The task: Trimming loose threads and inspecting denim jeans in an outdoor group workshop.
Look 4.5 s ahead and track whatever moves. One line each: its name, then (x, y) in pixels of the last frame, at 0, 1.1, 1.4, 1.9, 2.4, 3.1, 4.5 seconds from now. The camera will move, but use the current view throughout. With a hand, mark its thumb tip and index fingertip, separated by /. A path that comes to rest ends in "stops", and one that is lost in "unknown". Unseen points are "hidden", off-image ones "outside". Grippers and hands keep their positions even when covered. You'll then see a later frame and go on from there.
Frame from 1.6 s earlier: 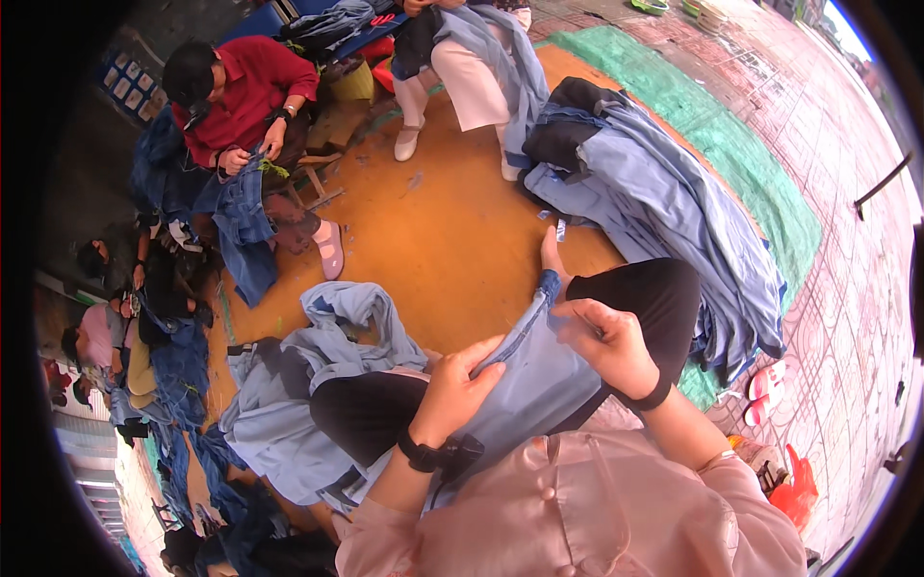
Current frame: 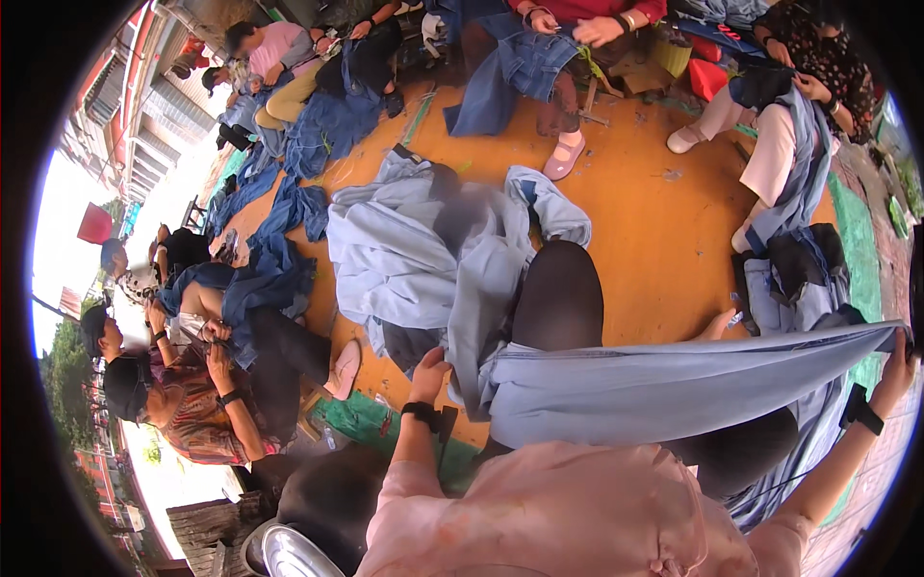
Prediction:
light blue inside-out jeans: (577, 389) (551, 347) (598, 381) (590, 395) (574, 390) (613, 382) (728, 335)
left hand: (449, 361)/(440, 347) (279, 258)/(278, 228) (433, 294)/(441, 275) (608, 342)/(609, 334) (332, 374)/(333, 366) (560, 389)/(560, 384) (442, 241)/(461, 235)

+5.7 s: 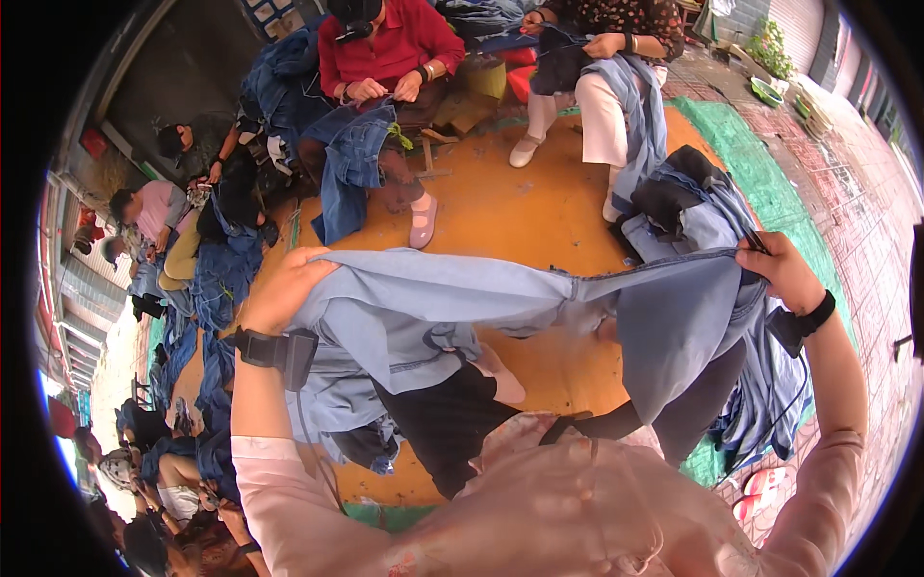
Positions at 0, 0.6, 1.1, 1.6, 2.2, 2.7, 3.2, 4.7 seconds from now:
light blue inside-out jeans: (563, 296) (569, 292) (565, 255) (600, 148) (618, 164) (701, 135) (765, 247) (758, 296)
small black thread snips: (755, 242) (633, 204) (650, 210) (744, 8) hidden hidden hidden hidden
left hand: (330, 260)/(336, 257) (494, 189)/(515, 190) (477, 150)/(498, 144) (384, 127)/(419, 114) (396, 247)/(412, 238) (386, 311)/(395, 305) (407, 328)/(415, 325) (359, 348)/(371, 343)
right hand: (739, 257)/(741, 258) (609, 210)/(605, 217) (623, 227)/(641, 197) (677, 43)/(676, 42) outside unknown

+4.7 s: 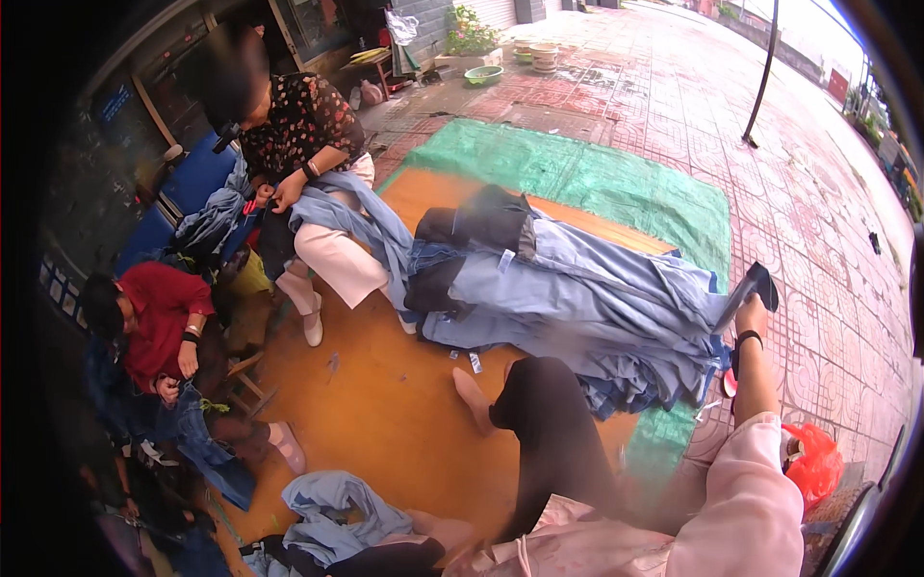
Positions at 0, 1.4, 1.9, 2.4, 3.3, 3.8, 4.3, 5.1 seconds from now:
light blue inside-out jeans: (592, 267) (559, 247) (527, 243) (552, 259) (507, 306) stops
light blue inside-out jeans: (344, 508) (344, 508) (344, 508) (344, 508) (344, 508) (344, 508) (349, 506) outside
left hand: outside outside outside (343, 565)/(319, 572) (380, 552)/(347, 549) (432, 547)/(427, 546) (435, 526)/(413, 518) outside
right hand: (747, 296)/(748, 297) (494, 240)/(501, 228) (444, 287)/(441, 285) (469, 320)/(464, 312) (637, 412)/(635, 408) (620, 338)/(614, 327) (560, 411)/(557, 403) (463, 460)/(451, 451)

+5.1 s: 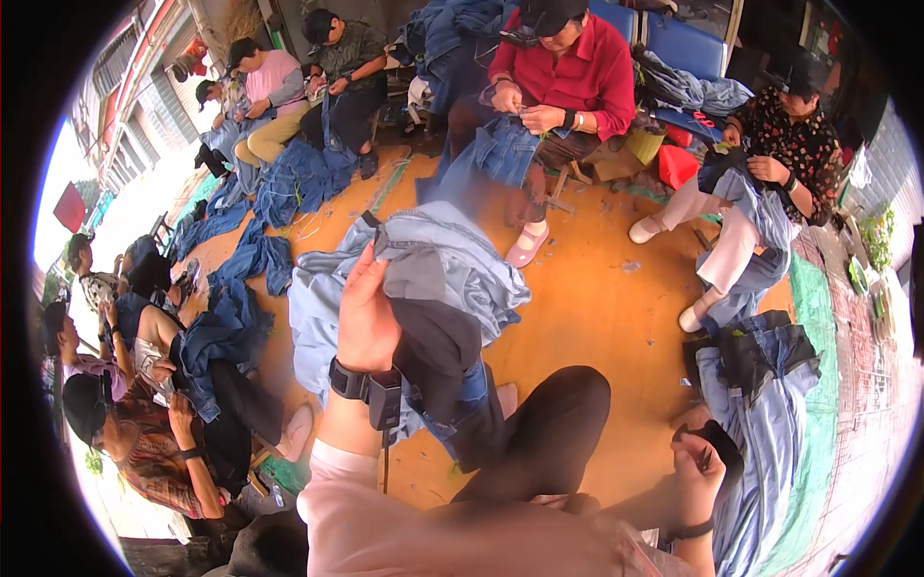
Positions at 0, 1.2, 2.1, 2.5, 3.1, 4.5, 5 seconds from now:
light blue inside-out jeans: (440, 310) (574, 401) (570, 400) (563, 399) (623, 267) (683, 220) (664, 216)
small black thread snips: hidden (675, 444) (629, 476) (679, 459) hidden hidden hidden
left hand: (385, 263)/(391, 238) (513, 423)/(515, 365) (478, 423)/(492, 389) (411, 357)/(426, 329) (400, 185)/(413, 164) outside outside
right hand: (678, 454)/(679, 440) (659, 450)/(655, 445) (610, 476)/(614, 471) (668, 460)/(668, 450) (815, 363)/(814, 337) unknown

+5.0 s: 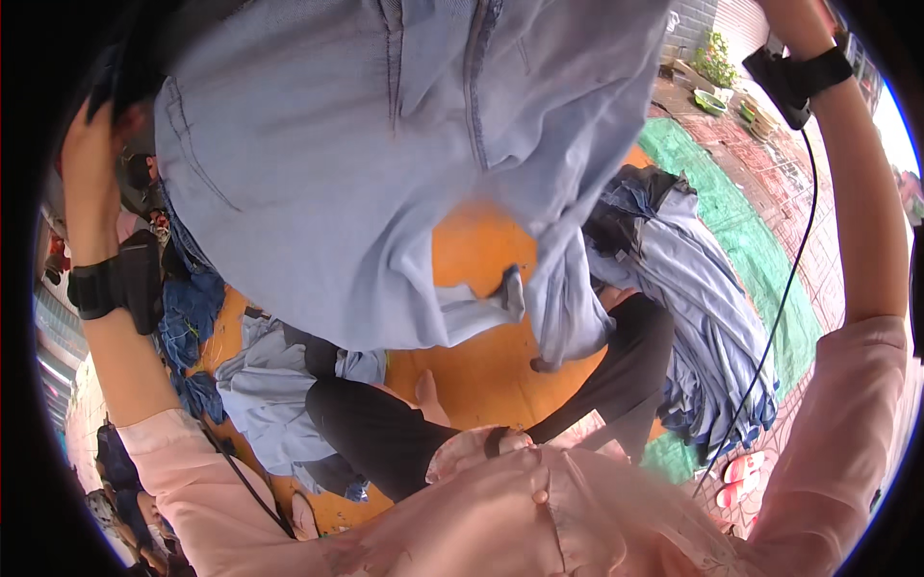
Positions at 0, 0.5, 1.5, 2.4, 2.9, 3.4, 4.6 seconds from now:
light blue inside-out jeans: (426, 166) (423, 169) (608, 118) (662, 167) (705, 212) (707, 221) (677, 376)
left hand: (147, 100)/(160, 88) (139, 86)/(159, 63) (195, 131)/(221, 111) (441, 151)/(445, 125) (635, 284)/(614, 236) (633, 340)/(650, 321) (564, 404)/(567, 403)
right hand: outside outside outside outside (785, 135)/(770, 102) (724, 236)/(716, 211) (815, 306)/(808, 291)

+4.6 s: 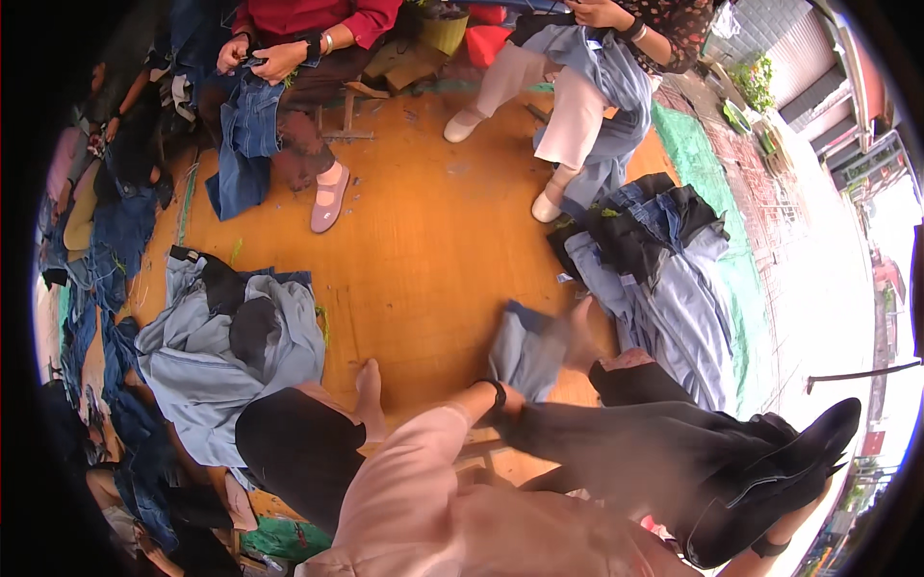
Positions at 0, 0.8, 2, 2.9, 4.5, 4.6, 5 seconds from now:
light blue inside-out jeans: (664, 454) (692, 372) (567, 421) (629, 384) (739, 306) (492, 273) (578, 189)
left hand: (531, 420)/(533, 414) (546, 230)/(562, 224) (437, 396)/(432, 387) (449, 342)/(458, 325) (390, 245)/(382, 223) (336, 267)/(331, 237) (212, 181)/(298, 144)
right hand: (812, 472)/(813, 448) (856, 472)/(858, 450) (737, 449)/(740, 432) (820, 458)/(827, 439) (893, 339)/(900, 291) unknown

